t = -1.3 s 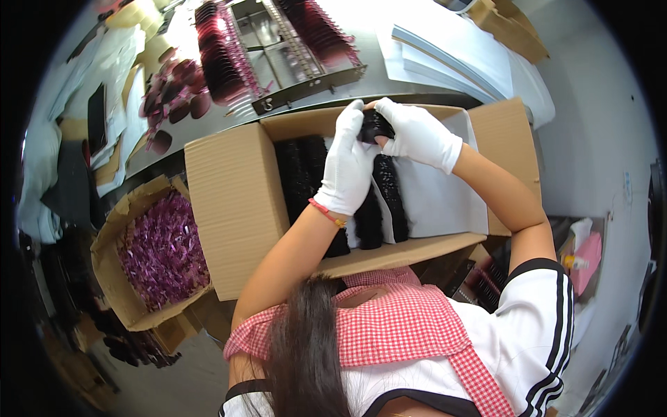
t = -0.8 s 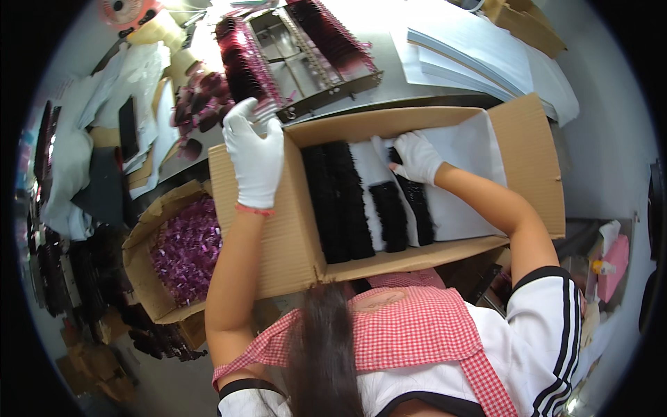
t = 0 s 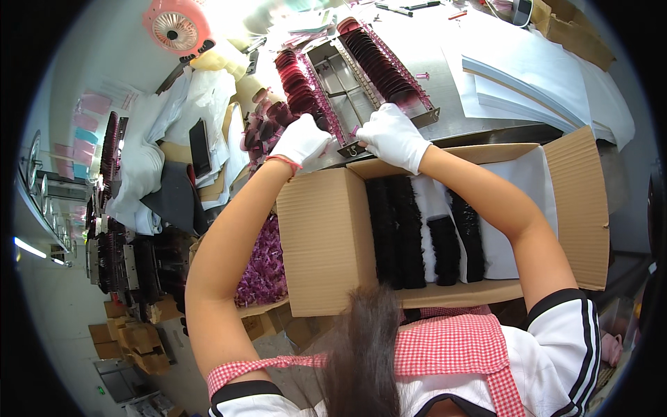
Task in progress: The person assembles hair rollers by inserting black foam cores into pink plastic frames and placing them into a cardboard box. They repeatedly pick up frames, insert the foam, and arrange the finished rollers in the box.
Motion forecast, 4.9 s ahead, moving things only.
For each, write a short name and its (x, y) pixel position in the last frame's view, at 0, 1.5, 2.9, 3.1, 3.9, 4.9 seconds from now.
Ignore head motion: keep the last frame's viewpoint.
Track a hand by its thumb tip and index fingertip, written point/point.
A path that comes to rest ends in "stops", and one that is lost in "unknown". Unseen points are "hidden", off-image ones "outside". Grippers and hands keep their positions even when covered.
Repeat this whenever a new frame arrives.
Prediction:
stack of dark red lenses: (303, 102) (371, 99) (358, 65) (318, 107) (235, 280) (356, 115)
left hand: (326, 150)/(316, 147) (315, 117)/(308, 114) (316, 108)/(314, 110) (325, 120)/(330, 107) (274, 246)/(286, 239) (300, 68)/(287, 46)
right hand: (365, 145)/(368, 143) (346, 134)/(339, 98) (332, 111)/(337, 74) (329, 161)/(309, 105) (262, 244)/(256, 234) (362, 142)/(355, 127)

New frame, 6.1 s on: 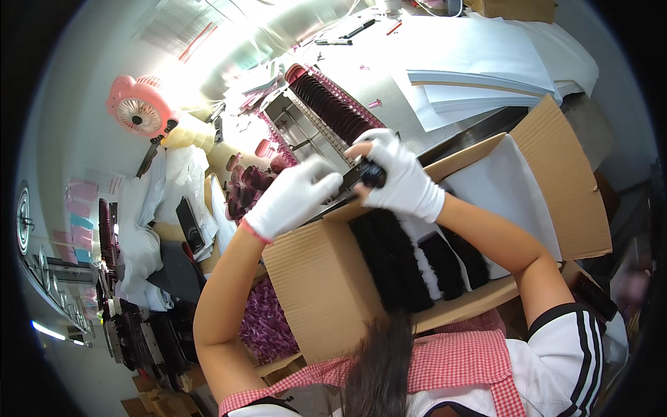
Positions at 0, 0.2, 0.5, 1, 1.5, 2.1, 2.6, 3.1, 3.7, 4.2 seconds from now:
metal lens rack: (318, 136) (318, 136) (318, 136) (318, 136) (318, 136) (318, 136) (318, 136) (318, 136) (325, 139) (331, 127)
stack of dark red lenses: (372, 174) (404, 134) (399, 133) (403, 141) (401, 231) (437, 199) (439, 202) (448, 213) hidden hidden
stack of dark red lenses: (349, 125) (349, 125) (353, 120) (342, 129) (384, 207) (419, 222) (429, 226) stops
stack of dark red lenses: (308, 89) (308, 89) (308, 89) (308, 89) (308, 89) (308, 89) (308, 89) (308, 89) (310, 94) (326, 150)
left hand: (330, 184)/(328, 173) (354, 144)/(326, 127) (369, 134)/(353, 136) (346, 142)/(338, 140) (408, 212)/(391, 188) (418, 239)/(418, 210) (439, 240)/(421, 213) (343, 121)/(313, 101) (349, 115)/(344, 123) (330, 151)/(325, 147)
right hand: (362, 185)/(354, 154) (389, 147)/(388, 119) (387, 150)/(383, 129) (384, 157)/(384, 120) (395, 247)/(382, 177) (439, 207)/(443, 190) (444, 210)/(443, 192) (372, 177)/(368, 165) (340, 183)/(339, 175) (320, 163)/(316, 122)

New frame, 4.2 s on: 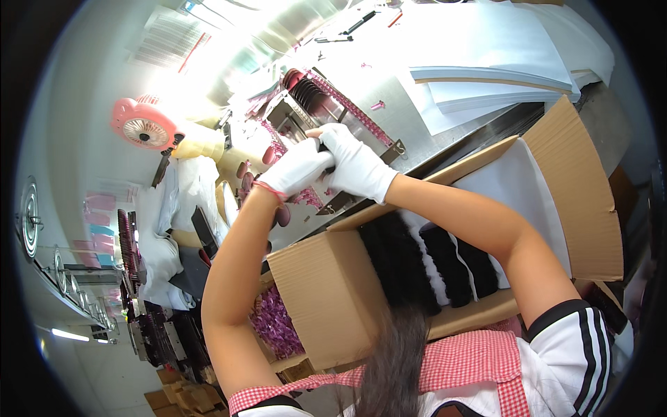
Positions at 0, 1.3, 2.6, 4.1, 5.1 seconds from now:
metal lens rack: (328, 141) (328, 141) (328, 141) (295, 145) (223, 316)
stack of dark red lenses: (327, 160) (320, 139) (332, 156) (417, 236) hidden
left hand: (331, 161)/(327, 156) (322, 147)/(319, 145) (325, 135)/(329, 131) (357, 197)/(334, 189) (227, 330)/(195, 313)
right hand: (321, 175)/(314, 134) (314, 169)/(308, 124) (323, 165)/(315, 125) (308, 155)/(299, 138) (290, 115)/(287, 125)

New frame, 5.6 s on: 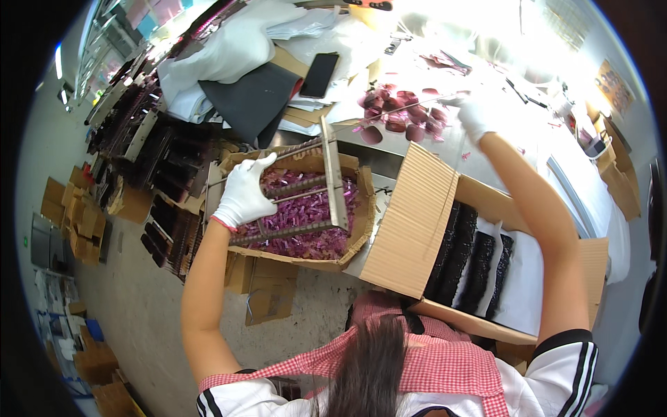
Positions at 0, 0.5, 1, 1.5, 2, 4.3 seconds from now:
metal lens rack: (281, 193) (307, 146) (505, 177) (544, 117) (546, 115) hidden
left hand: (272, 202)/(273, 155) (287, 172)/(288, 121) (486, 169)/(512, 123) (518, 34)/(515, 29) (472, 214)/(477, 209) (376, 149)/(379, 140)

